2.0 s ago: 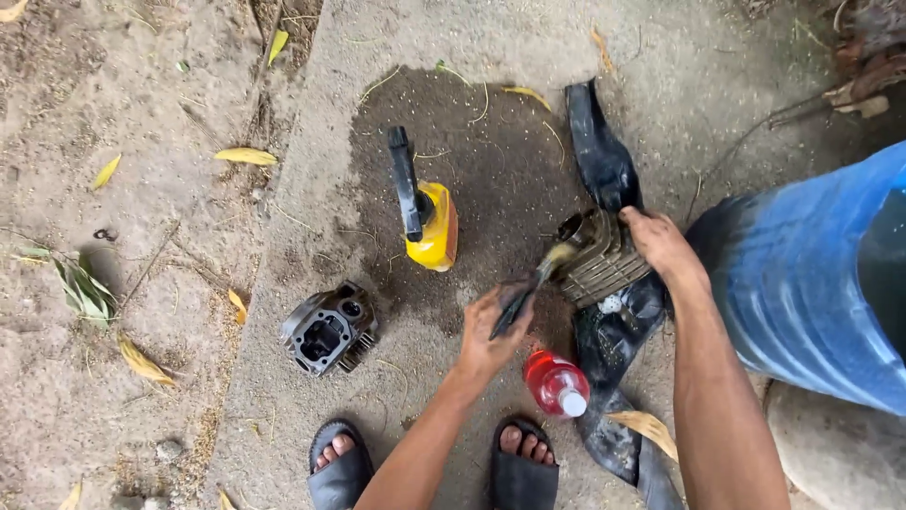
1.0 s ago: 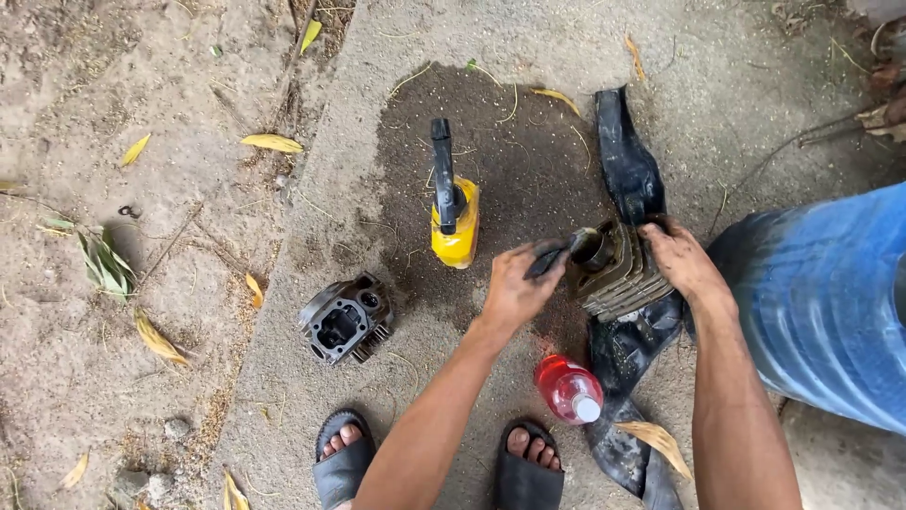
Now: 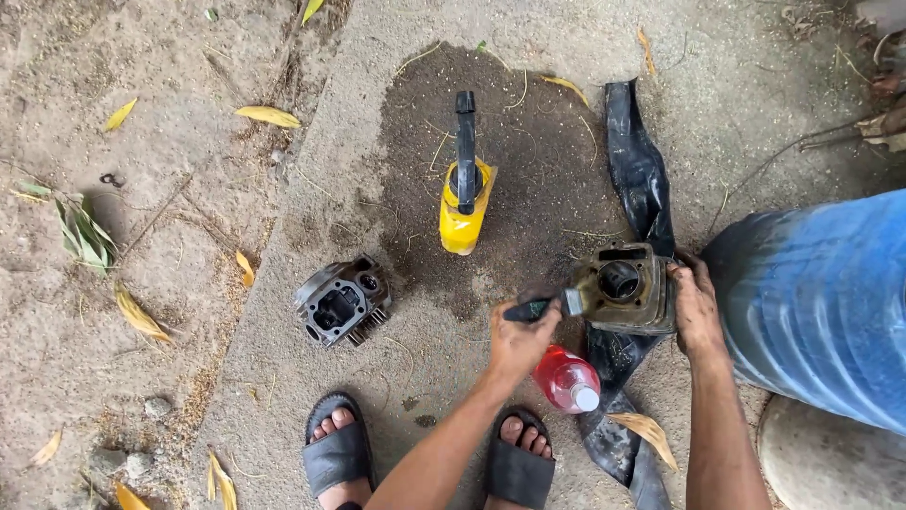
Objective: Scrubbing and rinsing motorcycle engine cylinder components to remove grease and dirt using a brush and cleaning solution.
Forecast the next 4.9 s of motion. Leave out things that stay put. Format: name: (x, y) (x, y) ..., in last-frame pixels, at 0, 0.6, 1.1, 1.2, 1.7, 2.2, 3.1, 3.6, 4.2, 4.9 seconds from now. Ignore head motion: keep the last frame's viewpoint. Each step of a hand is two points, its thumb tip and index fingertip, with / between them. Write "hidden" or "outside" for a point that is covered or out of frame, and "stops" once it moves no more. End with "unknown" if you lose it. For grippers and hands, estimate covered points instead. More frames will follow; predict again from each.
finned engine cylinder block: (628, 289) (620, 290) (605, 251) (614, 251) stops
black-handled paintbrush: (552, 305) (554, 287) (473, 314) (481, 311) (659, 290) (616, 255) (644, 295) (651, 325) (682, 262) (654, 225)
yellow spray bottle: (464, 200) (464, 200) (464, 200) (464, 200) (464, 200) (485, 223) (493, 363) (503, 360) (533, 339) (507, 338)
left hand: (560, 298)/(557, 292) (560, 279)/(561, 284) (486, 314)/(482, 300) (490, 315)/(484, 302) (572, 327)/(548, 286) (549, 194)/(527, 151) (575, 325)/(564, 303) (594, 328)/(582, 303) (615, 297)/(602, 275) (587, 275)/(572, 252)
right hand: (674, 263)/(675, 248) (667, 262)/(681, 245) (659, 223)/(652, 217) (686, 233)/(684, 233) (638, 300)/(654, 276) (607, 263)/(603, 255) (633, 303)/(625, 293) (650, 335)/(640, 318) (666, 266)/(661, 258) (650, 229)/(647, 227)

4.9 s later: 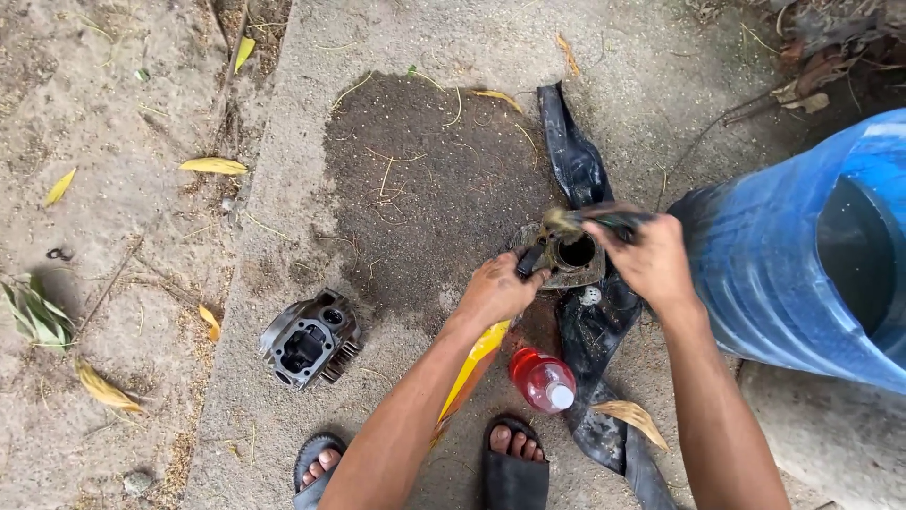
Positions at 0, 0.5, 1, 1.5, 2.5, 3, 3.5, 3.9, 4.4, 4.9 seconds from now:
black-handled paintbrush: (595, 222) (609, 198) (599, 195) (596, 196) (624, 204) (647, 260) (644, 312) (641, 317) (574, 315) (607, 317)
yellow spray bottle: (481, 351) (478, 350) (497, 343) (497, 340) (476, 363) (477, 363) (494, 373) (487, 379) (463, 385) (460, 381)
left hand: (543, 279)/(528, 258) (538, 272)/(520, 259) (563, 261)/(541, 254) (560, 259)/(543, 260) (546, 296)/(529, 277) (558, 282)/(529, 271) (571, 332)/(553, 305) (557, 329)/(538, 309) (541, 318)/(510, 314) (539, 297)/(512, 303)
right hand: (591, 226)/(589, 225) (591, 211)/(592, 207) (581, 219)/(588, 222) (587, 217)/(591, 220) (600, 210)/(615, 243) (626, 250)/(624, 288) (632, 302)/(622, 334) (628, 313)/(630, 307) (569, 341)/(574, 306) (601, 333)/(600, 314)

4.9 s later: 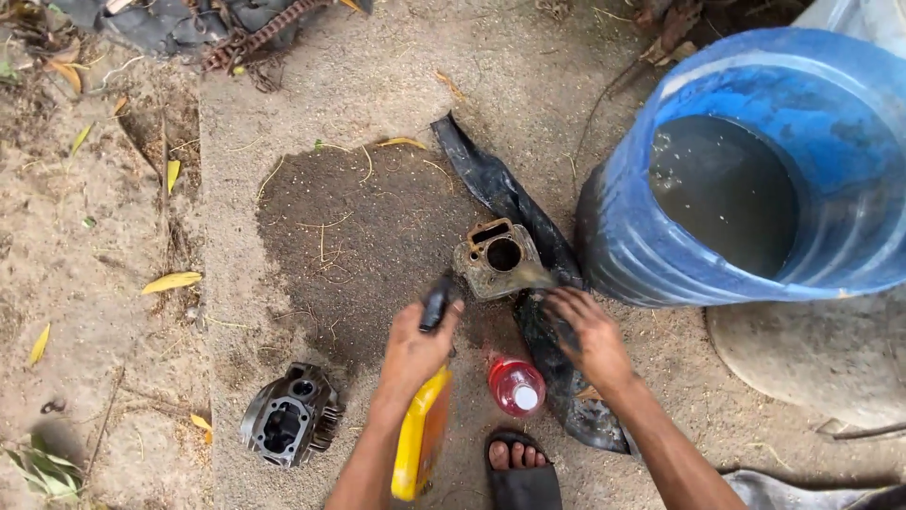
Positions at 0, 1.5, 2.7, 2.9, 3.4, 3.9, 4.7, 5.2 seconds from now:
finned engine cylinder block: (498, 258) (496, 249) (523, 249) (515, 246) (501, 258) (518, 249) (507, 253) (511, 257)
black-handled paintbrush: (549, 305) (398, 351) (453, 279) (441, 277) (446, 324) (480, 310) (432, 283) (447, 283)
yellow spray bottle: (422, 411) (361, 254) stops
left hand: (466, 309)/(451, 322) (410, 346)/(404, 332) (463, 276)/(460, 265) (453, 282)/(452, 271) (473, 317)/(468, 312) (488, 307)/(485, 301) (445, 277)/(444, 273) (459, 278)/(454, 274)
right hand: (549, 322)/(542, 304) (478, 303)/(470, 244) (546, 237)/(551, 217) (536, 236)/(555, 218) (494, 246)/(528, 226) (537, 237)/(560, 232) (519, 235)/(544, 226) (498, 264)/(544, 230)

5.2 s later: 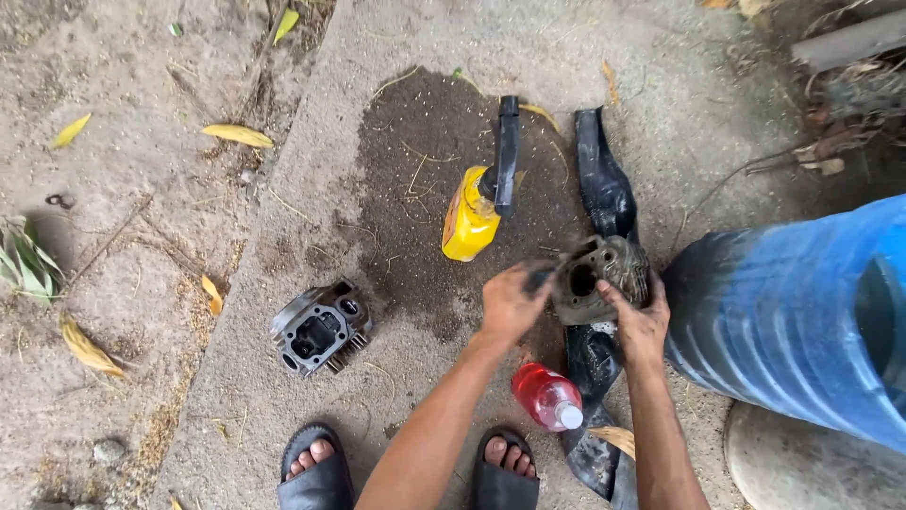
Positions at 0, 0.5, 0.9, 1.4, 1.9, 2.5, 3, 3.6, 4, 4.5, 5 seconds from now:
finned engine cylinder block: (599, 279) outside (844, 288) hidden hidden hidden hidden hidden hidden hidden hidden
black-handled paintbrush: (542, 278) (477, 320) (471, 320) (454, 304) (467, 315) (462, 309) (474, 314) (455, 309) (481, 318) (472, 317) (462, 321)
left hand: (558, 279)/(552, 273) (490, 321)/(484, 311) (489, 316)/(486, 306) (459, 302)/(460, 297) (474, 310)/(477, 306) (462, 305)/(465, 303) (479, 307)/(482, 310) (462, 304)/(467, 305) (484, 312)/(489, 315) (476, 315)/(483, 315) (473, 314)/(479, 317)
right hand: (596, 283)/(647, 270) outside (848, 339)/(864, 272) (789, 335)/(774, 296) (771, 353)/(749, 321) (815, 314)/(810, 312) (775, 290)/(735, 282) (774, 304)/(757, 300) (754, 299)/(772, 274) (793, 287)/(800, 278) (779, 299)/(769, 260)

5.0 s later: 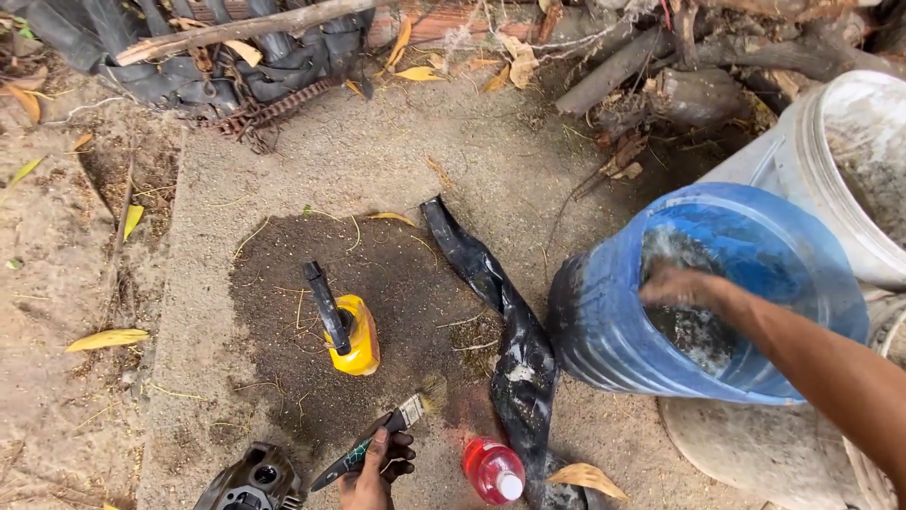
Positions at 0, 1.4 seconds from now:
right hand: (621, 300)/(610, 265) (627, 310)/(611, 299)

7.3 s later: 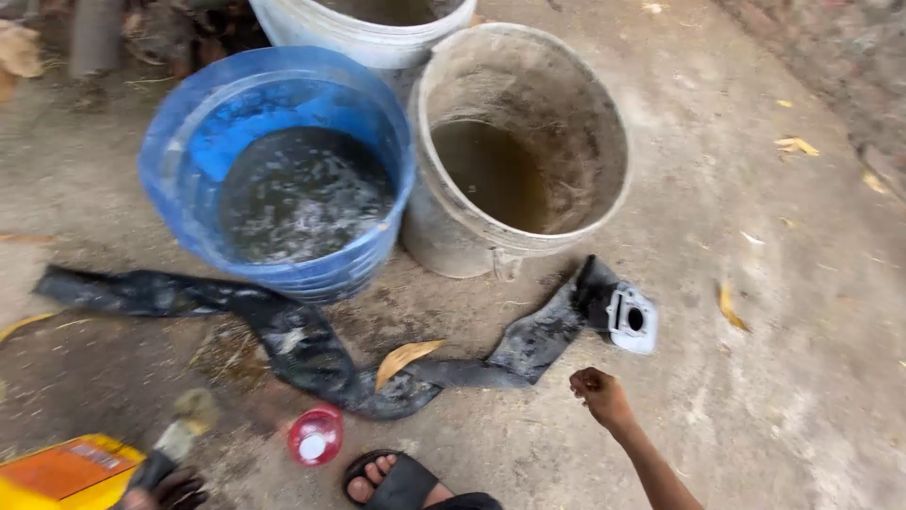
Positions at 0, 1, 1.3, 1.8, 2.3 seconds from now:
black-handled paintbrush: (170, 445) outside (233, 387) (300, 341) (351, 334)
engine cylinder head: hidden outside outside (176, 401) (116, 400)
left hand: (155, 446)/(179, 460) outside outside (238, 390)/(148, 377) outside
right hand: (573, 380)/(572, 386) (250, 504)/outside (245, 399)/(237, 383) (303, 350)/(303, 336) (355, 368)/(346, 319)

